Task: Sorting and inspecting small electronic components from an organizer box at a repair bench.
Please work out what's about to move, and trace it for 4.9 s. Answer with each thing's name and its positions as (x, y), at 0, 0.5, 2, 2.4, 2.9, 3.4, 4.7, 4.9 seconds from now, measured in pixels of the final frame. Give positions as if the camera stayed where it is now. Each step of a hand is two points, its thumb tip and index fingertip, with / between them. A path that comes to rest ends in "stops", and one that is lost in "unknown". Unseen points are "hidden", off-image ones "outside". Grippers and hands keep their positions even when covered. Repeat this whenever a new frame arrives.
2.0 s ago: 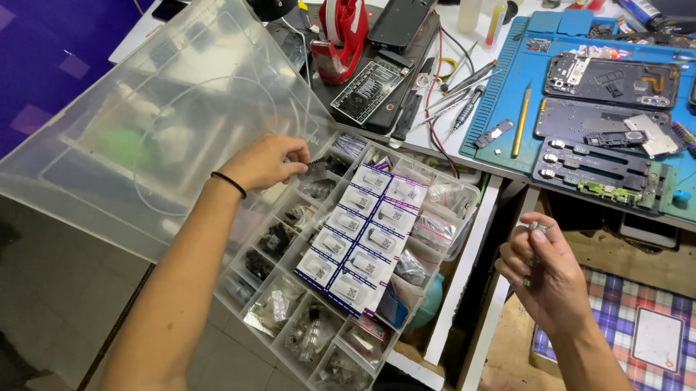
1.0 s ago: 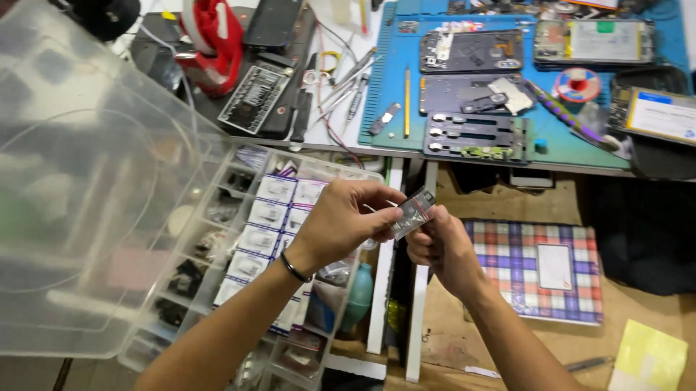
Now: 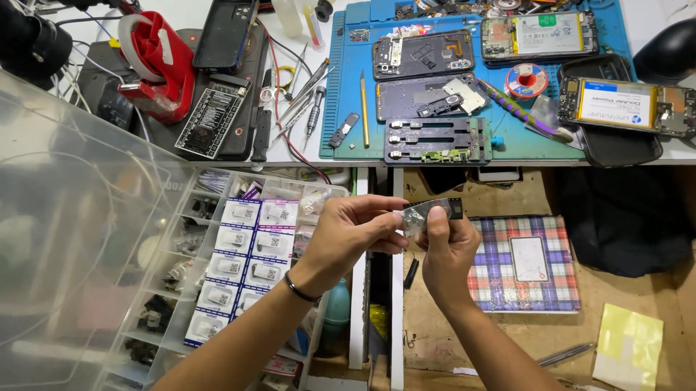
black component tape strip: (431, 213) (434, 215) (405, 227) (402, 226) (388, 213) (404, 220) (420, 214) (419, 218)
left hand: (401, 219)/(407, 203) (408, 226)/(410, 203) (348, 231)/(361, 231) (382, 244)/(384, 240) (372, 228)/(374, 234) (369, 214)/(378, 198) (351, 152)/(348, 147) (354, 145)/(348, 144)
right hand: (437, 207)/(424, 233) (434, 209)/(422, 232) (414, 225)/(407, 252) (414, 221)/(406, 249) (425, 209)/(392, 221) (401, 218)/(394, 204) (405, 209)/(408, 211) (399, 212)/(400, 200)

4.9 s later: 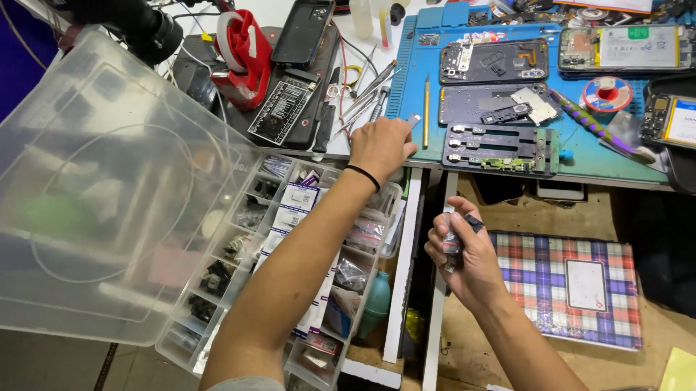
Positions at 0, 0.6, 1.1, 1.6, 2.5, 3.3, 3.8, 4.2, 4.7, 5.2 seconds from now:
clear packet of metal connectors: (450, 239) (448, 238) (449, 239) (448, 238) (450, 243) (455, 244) (461, 249) (451, 238) hidden hidden
black component tape strip: (472, 223) (468, 224) (467, 223) (467, 223) (472, 224) (470, 236) (461, 241) (455, 245) (447, 249) (454, 248)
clear strip of charging ports: hidden hidden hidden hidden hidden hidden (248, 213) (270, 180) (417, 229) (421, 232)
left hand: (411, 146)/(406, 145) (408, 144)/(404, 143) (409, 147)/(409, 147) (398, 144)/(401, 147) (404, 136)/(408, 133) (257, 216)/(256, 208) (244, 216)/(249, 213) (266, 176)/(261, 169) (412, 228)/(410, 219) (412, 240)/(412, 216)
right hand: (452, 215)/(455, 203) (446, 219)/(444, 201) (447, 218)/(443, 201) (445, 218)/(441, 201) (451, 217)/(443, 204) (468, 215)/(451, 227) (464, 209)/(450, 214) (459, 210)/(439, 223) (424, 240)/(410, 245) (422, 237)/(423, 252)

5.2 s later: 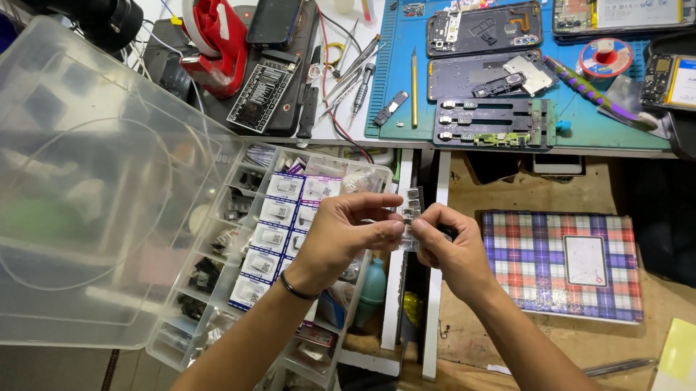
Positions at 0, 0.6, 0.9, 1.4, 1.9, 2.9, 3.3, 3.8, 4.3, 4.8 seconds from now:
clear strip of charging ports: (412, 217) (414, 221) (413, 222) (419, 208) (413, 226) (408, 230) (409, 230) (410, 232) (413, 221) (403, 234)
left hand: (403, 226)/(401, 200) (402, 225)/(402, 206) (400, 221)/(400, 211) (388, 213)/(393, 206) (393, 249)/(398, 259) (392, 250)/(400, 258) (390, 249)/(402, 253) (383, 235)/(398, 237) (378, 234)/(391, 219) (384, 243)/(396, 219)
right hand: (414, 222)/(415, 237) (417, 223)/(421, 241) (420, 224)/(425, 242) (425, 215)/(421, 231) (424, 226)/(421, 231) (414, 237)/(413, 245) (414, 237)/(408, 243) (409, 238)/(406, 243) (412, 224)/(408, 232) (402, 235)/(403, 253)

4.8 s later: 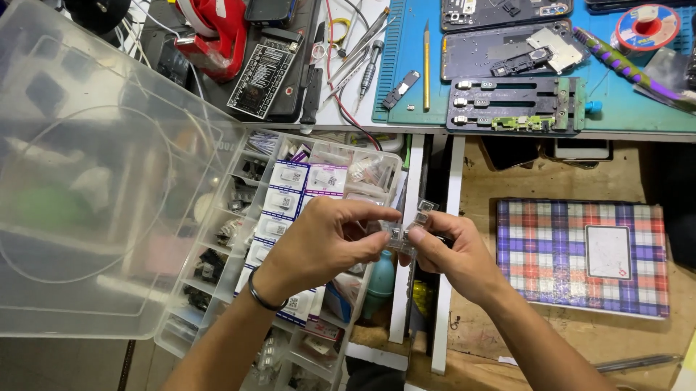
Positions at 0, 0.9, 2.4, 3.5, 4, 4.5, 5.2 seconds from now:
clear strip of charging ports: (411, 228) (416, 229) (408, 236) (446, 241) (458, 235) (458, 234) (446, 246)
left hand: (390, 238)/(403, 213) (380, 210)/(393, 194) (408, 246)/(408, 227) (248, 205)/(250, 186) (243, 203)/(248, 192) (248, 199)/(244, 193) (301, 197)/(300, 180)
right hand: (410, 229)/(411, 248) (418, 232)/(416, 246) (417, 223)/(416, 256) (442, 190)/(437, 204) (453, 186)/(442, 208) (453, 192)/(440, 199) (432, 201)/(415, 206)

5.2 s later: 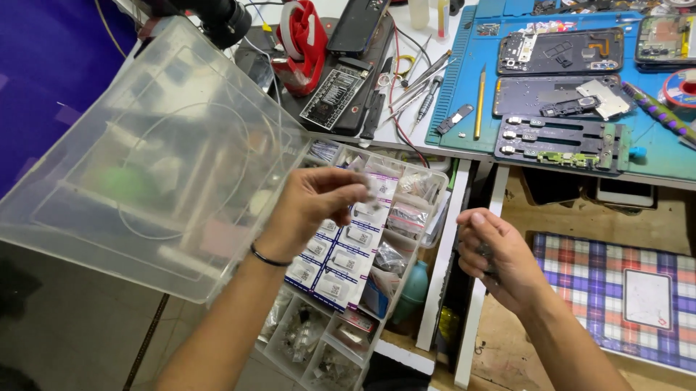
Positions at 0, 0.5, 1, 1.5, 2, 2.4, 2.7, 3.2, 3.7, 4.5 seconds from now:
short clear strip of connectors: (368, 195) (452, 220) (452, 220) (453, 223) (454, 222) (460, 223) (461, 224) (461, 226) (458, 222) (458, 214)
left hand: (367, 191)/(366, 179) (451, 214)/(446, 211) (452, 217)/(443, 220) (449, 222)/(429, 228) (452, 224)/(441, 231) (444, 210)/(453, 205) (444, 212)/(455, 208) (446, 215)/(454, 208) (443, 211)/(452, 204) (456, 219)/(456, 193)
right hand: (478, 216)/(461, 219) (476, 226)/(455, 240) (480, 221)/(469, 248) (481, 217)/(471, 245) (485, 215)/(475, 245) (488, 222)/(467, 217) (489, 225)/(469, 215) (492, 226)/(470, 217) (485, 230)/(471, 217) (481, 221)/(473, 209)

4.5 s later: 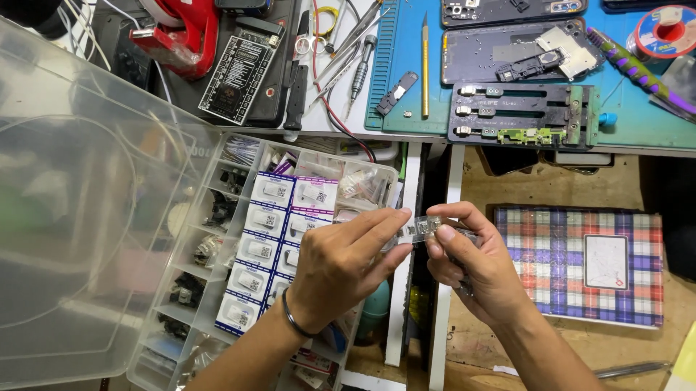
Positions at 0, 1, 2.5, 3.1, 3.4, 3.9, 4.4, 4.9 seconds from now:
short clear strip of connectors: (414, 230) (412, 228) (411, 228) (418, 228) (420, 229) (400, 233) (398, 244) (402, 229)
left hand: (412, 244)/(409, 212) (402, 236)/(402, 203) (400, 239)/(397, 208) (404, 239)/(403, 220) (407, 244)/(403, 223) (391, 231)/(396, 230) (380, 218)/(394, 232) (373, 227)/(387, 218)
right hand: (442, 232)/(431, 216) (443, 232)/(440, 247) (439, 235)/(427, 243) (443, 228)/(434, 239) (446, 225)/(438, 243) (435, 231)/(419, 234) (427, 242)/(410, 258) (434, 234)/(417, 250)

